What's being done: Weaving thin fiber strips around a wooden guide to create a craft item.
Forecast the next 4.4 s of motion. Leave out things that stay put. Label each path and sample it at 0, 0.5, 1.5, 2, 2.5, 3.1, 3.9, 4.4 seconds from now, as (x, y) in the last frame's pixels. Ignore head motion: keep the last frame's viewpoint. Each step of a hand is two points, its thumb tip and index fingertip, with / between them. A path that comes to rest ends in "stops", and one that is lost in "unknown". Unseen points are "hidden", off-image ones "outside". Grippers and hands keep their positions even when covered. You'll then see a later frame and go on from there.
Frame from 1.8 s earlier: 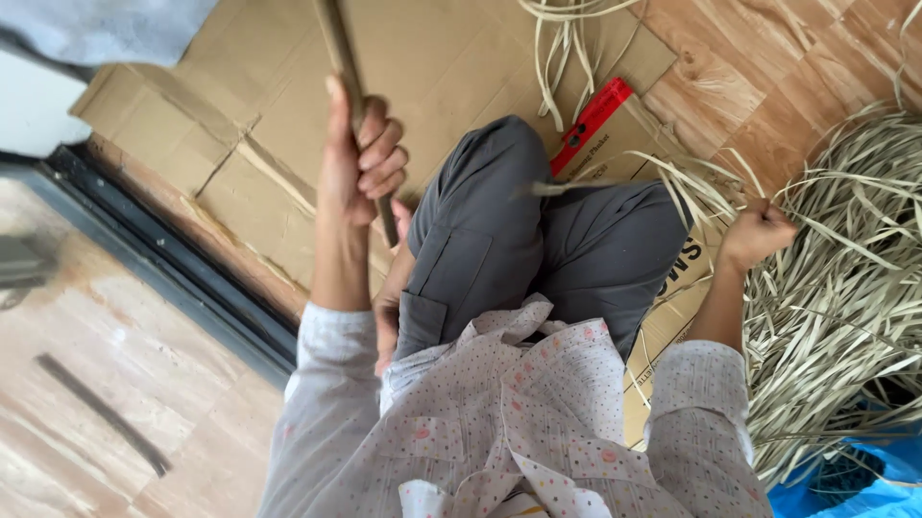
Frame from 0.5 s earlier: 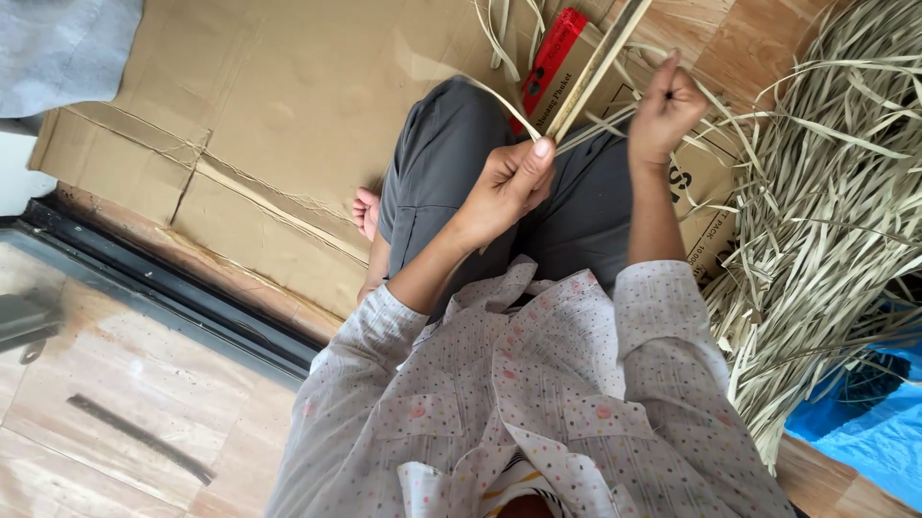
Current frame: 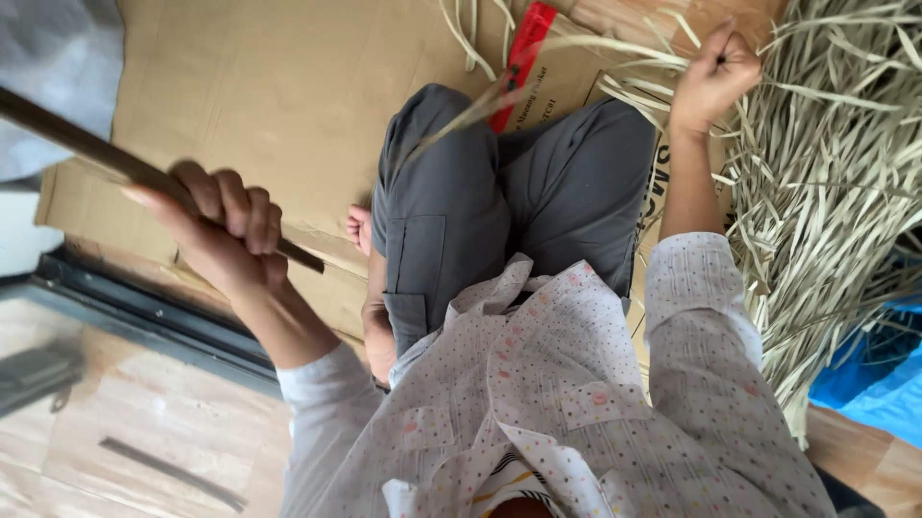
flat bamboo stick: (137, 173) (557, 67) (475, 190) (473, 100) (487, 100) (529, 76) (554, 91) (545, 101)
pair of thin pale fiber strips: (619, 55) (505, 135) (502, 44) (446, 124) (457, 132) (493, 137) (497, 151) (498, 151)
left hand: (187, 185)/(239, 208) (493, 150)/(474, 159) (431, 218)/(431, 223) (479, 124)/(479, 162) (490, 139)/(483, 153) (519, 163)/(502, 181) (538, 171)/(525, 201) (521, 162)/(515, 215)
right hand: (723, 21)/(698, 67) (522, 69)/(521, 107) (579, 33)/(588, 81) (487, 130)/(495, 141) (498, 133)/(495, 145) (546, 115)/(545, 113) (569, 98)/(552, 157) (565, 91)/(566, 151)

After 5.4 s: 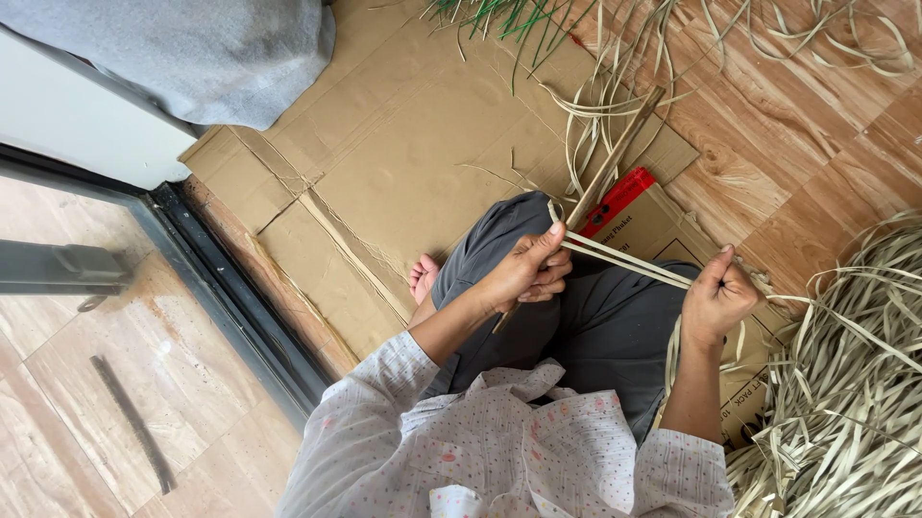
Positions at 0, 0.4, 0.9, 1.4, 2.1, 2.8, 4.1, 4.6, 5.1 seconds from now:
flat bamboo stick: (583, 206) (553, 185) (580, 241) (639, 237) (619, 223) (638, 231) (637, 223) (648, 232) (654, 235)
pair of thin pale fiber strips: (612, 256) (611, 251) (634, 243) (592, 251) (584, 236) (585, 247) (592, 235) (591, 240) (596, 246)
left hand: (554, 222)/(543, 265) (528, 208)/(517, 249) (543, 277)/(557, 255) (606, 282)/(589, 304) (607, 257)/(600, 274) (603, 260)/(581, 302) (615, 278)/(593, 292) (627, 265)/(617, 289) (630, 263)/(608, 303)
right hand: (732, 249)/(711, 292) (745, 249)/(722, 293) (700, 238)/(679, 282) (643, 237)/(630, 277) (623, 235)/(607, 255) (653, 235)/(642, 274) (659, 233)/(634, 272) (665, 241)/(634, 261) (659, 244)/(629, 267)

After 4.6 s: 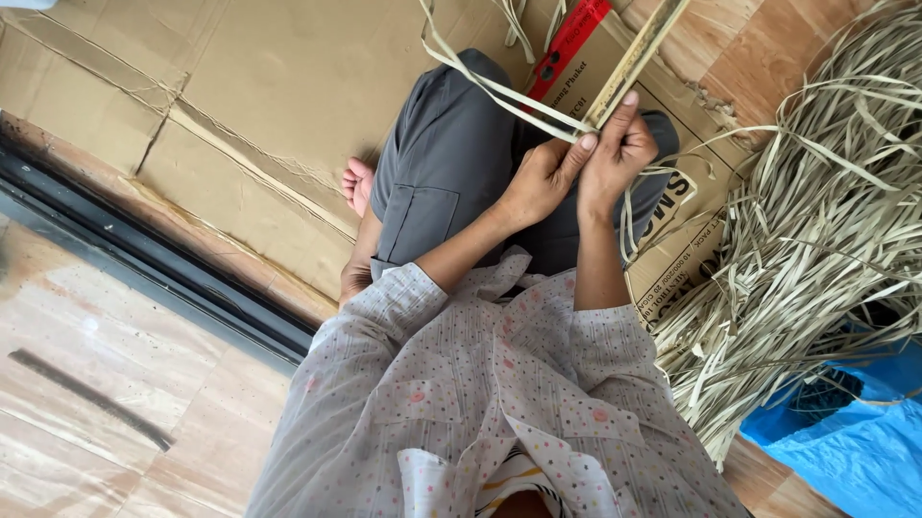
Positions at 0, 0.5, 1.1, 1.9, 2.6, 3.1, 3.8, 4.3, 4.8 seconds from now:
flat bamboo stick: (611, 95) (618, 98) (614, 106) (505, 91) (546, 96) (582, 85) (530, 87) (449, 84) (300, 50)
pair of thin pale fiber strips: (545, 118) (551, 126) (570, 142) (600, 130) (520, 91) (502, 127) (599, 130) (596, 128) (565, 99)
left hand: (590, 143)/(581, 171) (593, 142)/(572, 193) (572, 150)/(554, 204) (478, 99)/(482, 161) (538, 143)/(531, 167) (563, 125)/(558, 177) (505, 106)/(502, 169) (420, 92)/(430, 151) (267, 15)/(305, 70)
right hand: (632, 102)/(597, 134) (625, 108)/(592, 143) (685, 100)/(663, 150) (742, 121)/(719, 147) (614, 67)/(594, 112) (595, 91)/(581, 138) (730, 105)/(706, 141) (791, 134)/(767, 155) (848, 137)/(829, 142)

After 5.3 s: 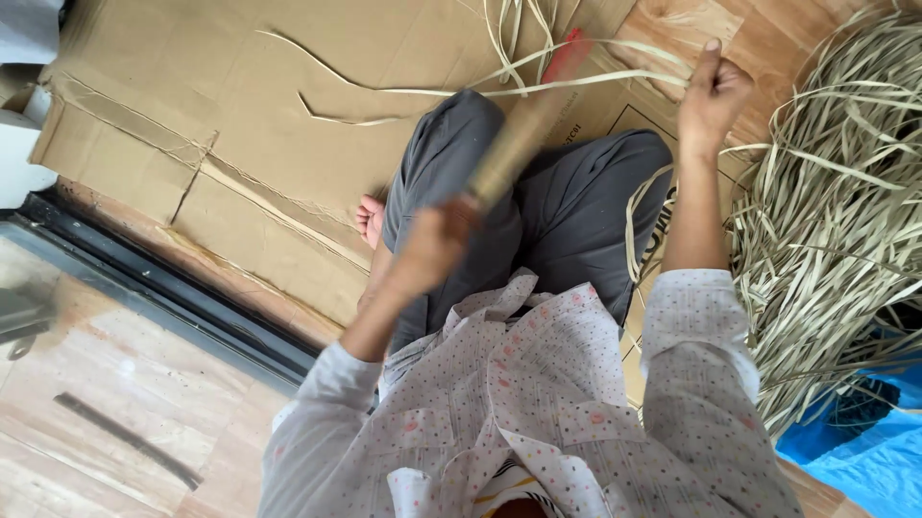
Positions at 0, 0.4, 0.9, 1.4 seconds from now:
flat bamboo stick: (507, 151) (604, 106) (593, 124) (544, 130)
pair of thin pale fiber strips: (591, 69) (553, 136) (558, 151) (610, 151)
left hand: (458, 208)/(466, 220) (591, 151)/(591, 190) (567, 152)/(567, 202) (517, 142)/(525, 193)
right hand: (716, 46)/(697, 90) (619, 115)/(604, 160) (645, 129)/(631, 174) (734, 125)/(714, 161)

